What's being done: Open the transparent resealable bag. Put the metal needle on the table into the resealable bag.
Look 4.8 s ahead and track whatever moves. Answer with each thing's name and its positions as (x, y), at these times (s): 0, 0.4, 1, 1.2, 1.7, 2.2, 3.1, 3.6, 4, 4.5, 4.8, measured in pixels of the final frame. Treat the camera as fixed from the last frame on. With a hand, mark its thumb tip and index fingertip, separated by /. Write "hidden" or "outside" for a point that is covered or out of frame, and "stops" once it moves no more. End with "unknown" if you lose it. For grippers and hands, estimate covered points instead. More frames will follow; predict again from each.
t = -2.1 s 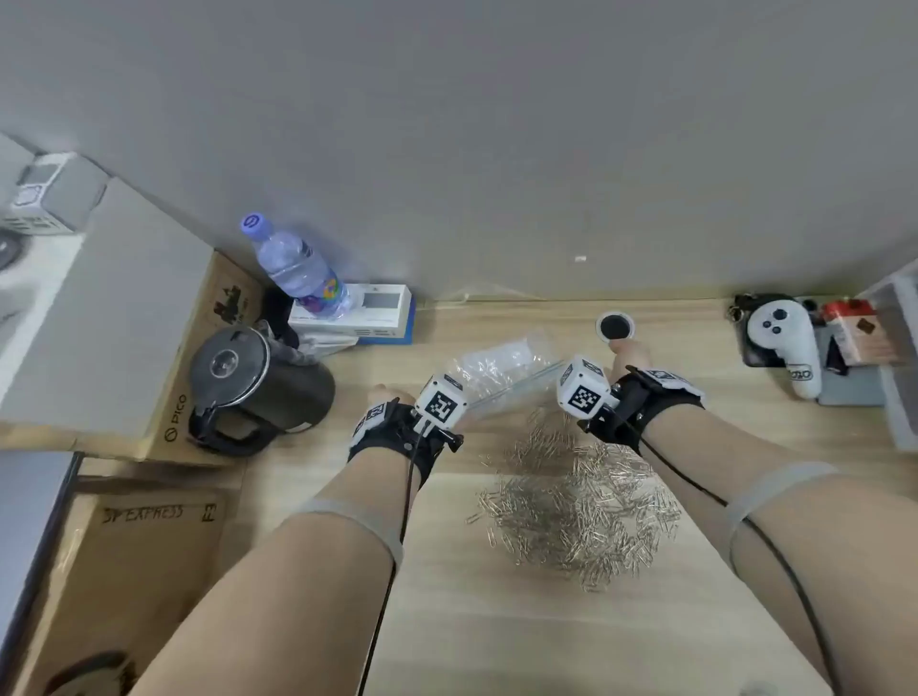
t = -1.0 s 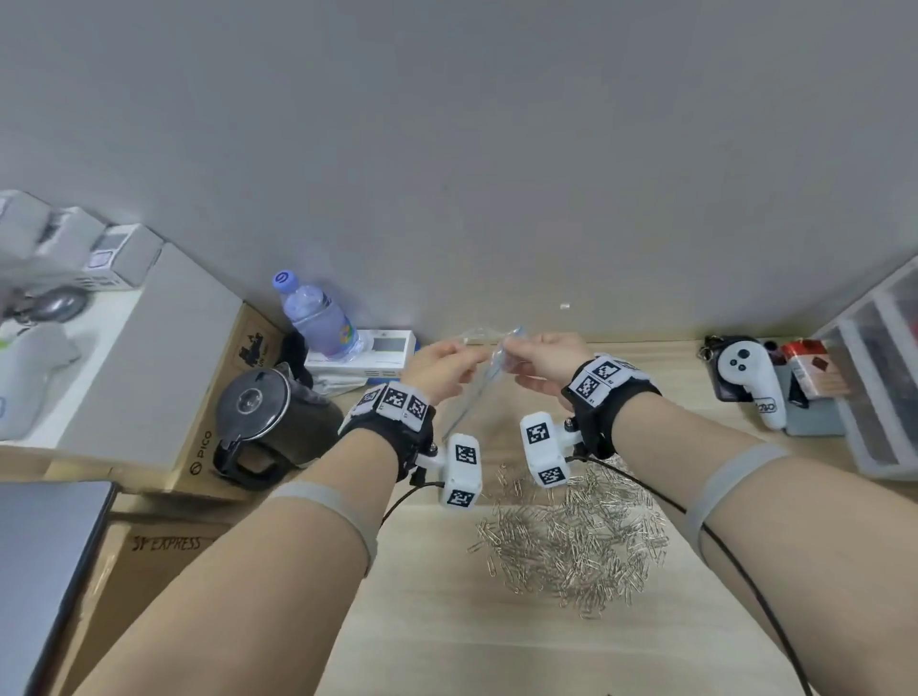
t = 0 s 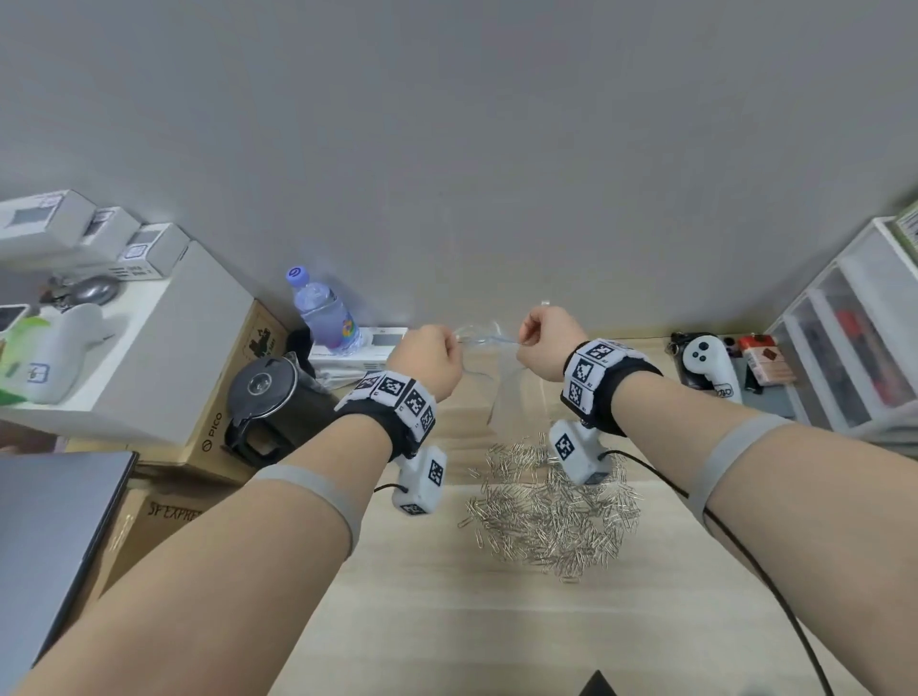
transparent resealable bag: (491, 373) (486, 371) (489, 373) (486, 369) (479, 364) (469, 362) (467, 367) (459, 388) (457, 423) (461, 434) (463, 446)
left hand: (451, 347)/(451, 366) (469, 345)/(472, 355) (459, 390)/(453, 379) (450, 384)/(447, 384) (440, 366)/(447, 372) (444, 363)/(452, 356) (411, 382)/(404, 399) (400, 389)/(402, 388) (401, 392)/(382, 387) (487, 464)/(479, 368) (484, 465)/(475, 394)
right hand: (527, 349)/(523, 343) (491, 380)/(505, 368) (523, 370)/(522, 363) (538, 368)/(531, 364) (518, 355)/(515, 355) (510, 345)/(491, 352) (471, 356)/(491, 356) (484, 375)/(505, 378) (488, 409)/(505, 406) (465, 413)/(477, 417) (475, 425)/(494, 435)

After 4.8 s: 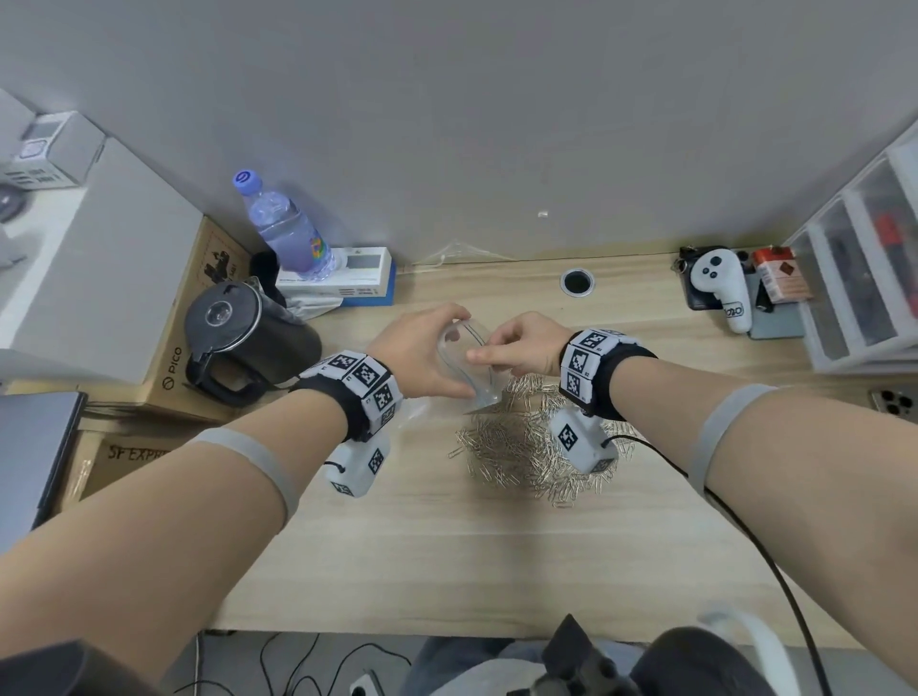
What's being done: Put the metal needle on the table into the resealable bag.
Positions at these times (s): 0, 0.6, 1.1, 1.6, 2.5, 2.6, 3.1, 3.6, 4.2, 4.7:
transparent resealable bag: (452, 376) (428, 432) (430, 449) (423, 459) (442, 455) (445, 452) (434, 467) (424, 471) (419, 476) (420, 484)
pile of small metal needles: (534, 442) (534, 442) (529, 430) (518, 427) (533, 419) (531, 420) (524, 419) (509, 426) (516, 428) (523, 443)
left hand: (475, 395)/(464, 319) (447, 450)/(447, 376) (448, 470)/(450, 395) (443, 481)/(445, 406) (461, 472)/(460, 400) (465, 467)/(464, 395) (458, 467)/(458, 409) (436, 466)/(441, 418) (436, 473)/(439, 420) (433, 488)/(440, 433)
right hand: (464, 353)/(486, 364) (577, 466)/(606, 393) (545, 462)/(547, 403) (511, 475)/(515, 397) (505, 425)/(503, 410) (486, 428)/(486, 411) (460, 443)/(438, 435) (546, 388)/(555, 373) (532, 402)/(542, 392) (572, 448)/(597, 402)

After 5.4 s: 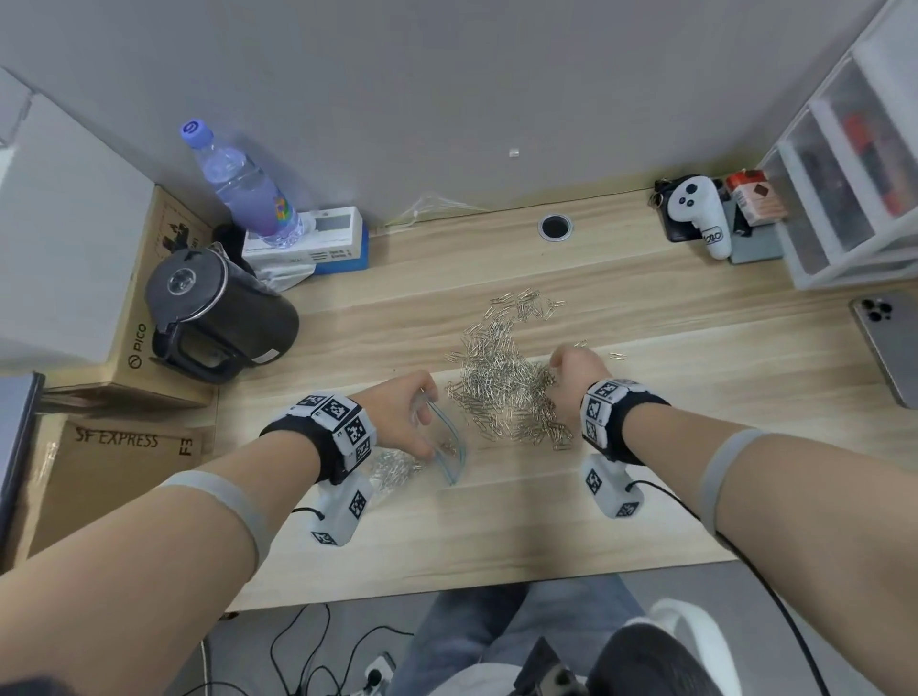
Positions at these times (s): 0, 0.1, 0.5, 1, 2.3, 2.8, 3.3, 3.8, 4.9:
transparent resealable bag: (416, 458) (416, 457) (416, 466) (415, 470) (413, 468) (419, 462) (426, 455) (423, 462) (391, 446)
pile of small metal needles: (509, 380) (510, 379) (510, 380) (511, 383) (491, 375) (493, 376) (502, 366) (502, 355) (490, 387)
left hand: (429, 457)/(433, 402) (430, 457)/(433, 403) (430, 466)/(433, 410) (433, 470)/(436, 413) (434, 462)/(433, 406) (439, 458)/(437, 403) (446, 456)/(441, 397) (438, 454)/(435, 398) (405, 433)/(405, 389)
right hand: (554, 389)/(555, 366) (565, 381)/(569, 360) (587, 388)/(596, 369) (588, 455)/(583, 396) (484, 431)/(478, 361) (513, 388)/(503, 386) (487, 399)/(483, 389) (455, 434)/(424, 440) (478, 352)/(479, 342)

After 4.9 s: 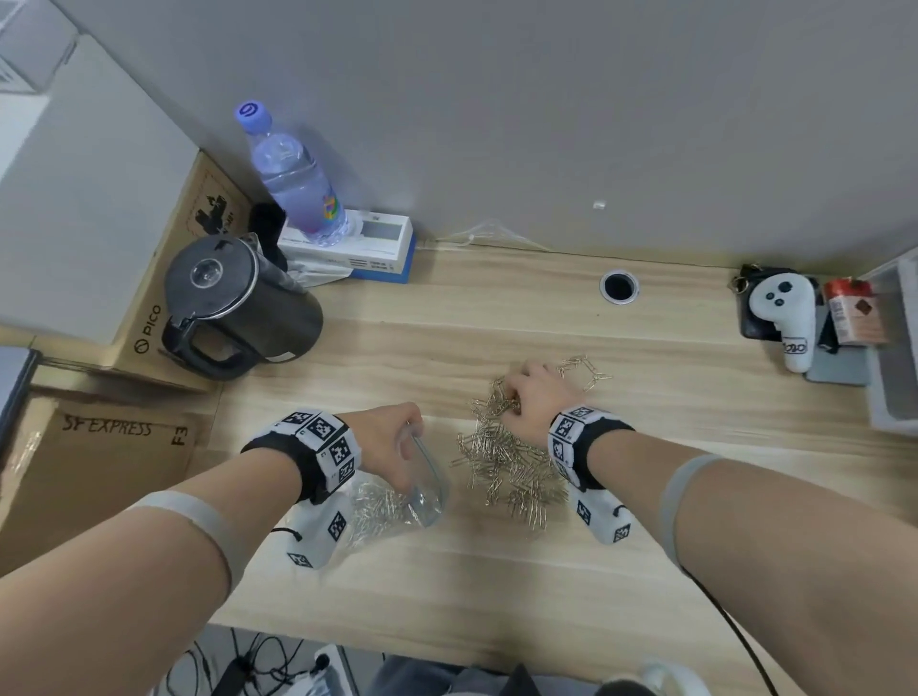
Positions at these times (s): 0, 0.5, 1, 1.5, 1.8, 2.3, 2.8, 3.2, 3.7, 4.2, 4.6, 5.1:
transparent resealable bag: (392, 501) (399, 498) (406, 507) (415, 516) (411, 520) (409, 526) (408, 525) (408, 521) (412, 517) (414, 518) (405, 517) (368, 532)
pile of small metal needles: (509, 452) (519, 454) (520, 457) (512, 459) (516, 458) (497, 456) (492, 449) (481, 443) (503, 456) (494, 432) (497, 471) (479, 456)
left hand: (410, 492)/(419, 436) (417, 491)/(425, 436) (421, 499)/(433, 445) (433, 512)/(441, 453) (426, 515)/(436, 455) (423, 524)/(433, 461) (428, 524)/(437, 460) (430, 525)/(436, 457) (431, 521)/(439, 453) (430, 523)/(437, 453) (414, 520)/(426, 455) (379, 524)/(387, 463)
right hand: (505, 412)/(508, 398) (553, 397)/(572, 366) (573, 407)/(596, 378) (549, 480)/(534, 426) (578, 518)/(570, 427) (505, 502)/(506, 407) (490, 481)/(495, 419) (479, 464)/(477, 423) (527, 441)/(511, 440) (440, 510)/(426, 494) (472, 455)/(457, 448) (446, 471)/(432, 424)

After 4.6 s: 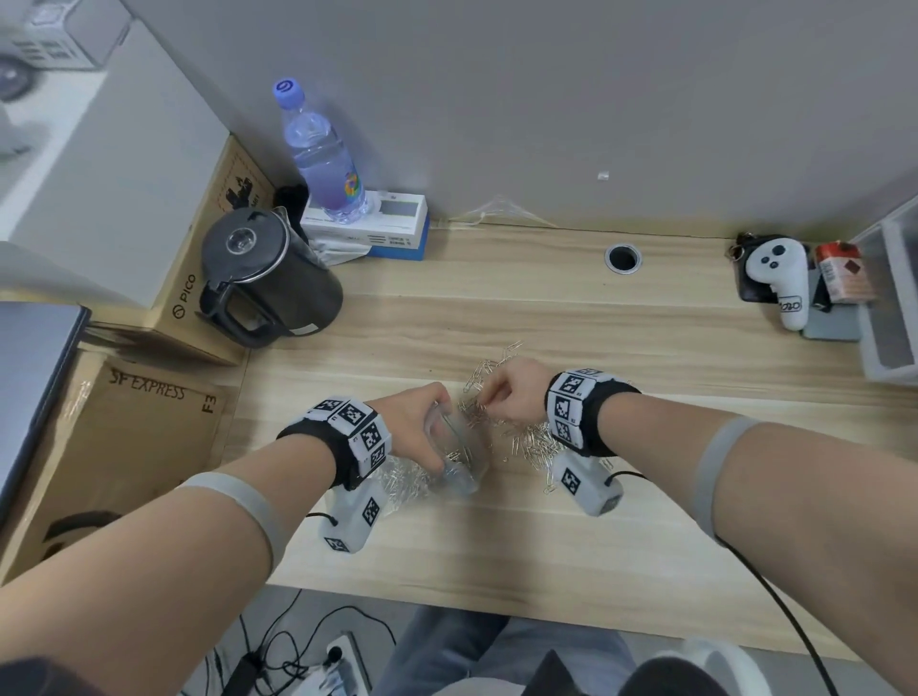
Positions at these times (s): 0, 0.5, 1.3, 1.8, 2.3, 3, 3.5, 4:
transparent resealable bag: (430, 468) (395, 484) (412, 464) (410, 465) (418, 468) (439, 476) stops
pile of small metal needles: (516, 423) (499, 416) (529, 439) (527, 441) (530, 449) (529, 436) (525, 437) (513, 433)
left hand: (440, 469)/(448, 412) (406, 475)/(411, 422) (426, 454)/(431, 406) (423, 452)/(428, 407) (430, 460)/(438, 412) (453, 476)/(462, 419) stops
right hand: (492, 409)/(478, 403) (467, 429)/(452, 388) (508, 371)/(499, 346) (488, 383)/(490, 375) (514, 415)/(519, 423) (555, 468)/(530, 400) (547, 491)/(524, 405) (525, 460)/(508, 408)

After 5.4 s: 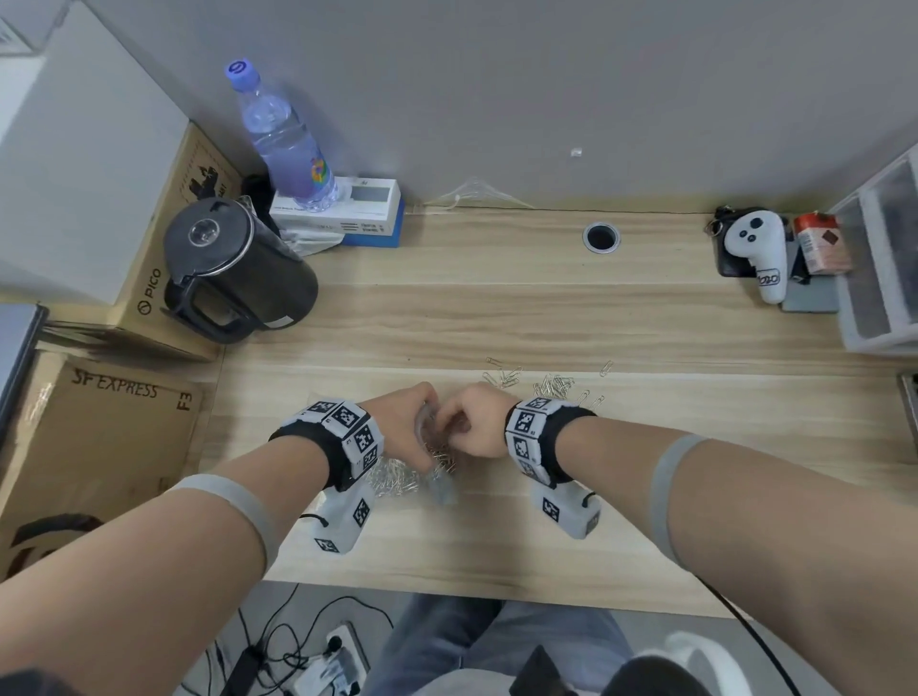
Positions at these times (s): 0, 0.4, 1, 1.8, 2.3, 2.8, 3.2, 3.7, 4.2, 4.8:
transparent resealable bag: (415, 472) (422, 470) (437, 475) (422, 480) (409, 485) (408, 484) stops
pile of small metal needles: (524, 395) (518, 417) (518, 417) (510, 415) (495, 415) (492, 415) (493, 418) (481, 421) stops
left hand: (429, 472)/(433, 415) (434, 469)/(442, 416) (447, 476)/(460, 428) (438, 478)/(440, 432) (424, 480)/(427, 431) (427, 481)/(427, 431) (420, 479)/(423, 431) (416, 470)/(425, 427) (415, 469)/(427, 420) (424, 475)/(425, 415)
right hand: (456, 439)/(435, 439) (585, 380)/(596, 357) (642, 402)/(642, 415) (566, 425)/(570, 386) (540, 418)/(528, 390) (539, 423)/(535, 430) (532, 467)/(514, 371) (497, 464)/(475, 384) (492, 430)/(484, 412) (487, 408)/(482, 404)

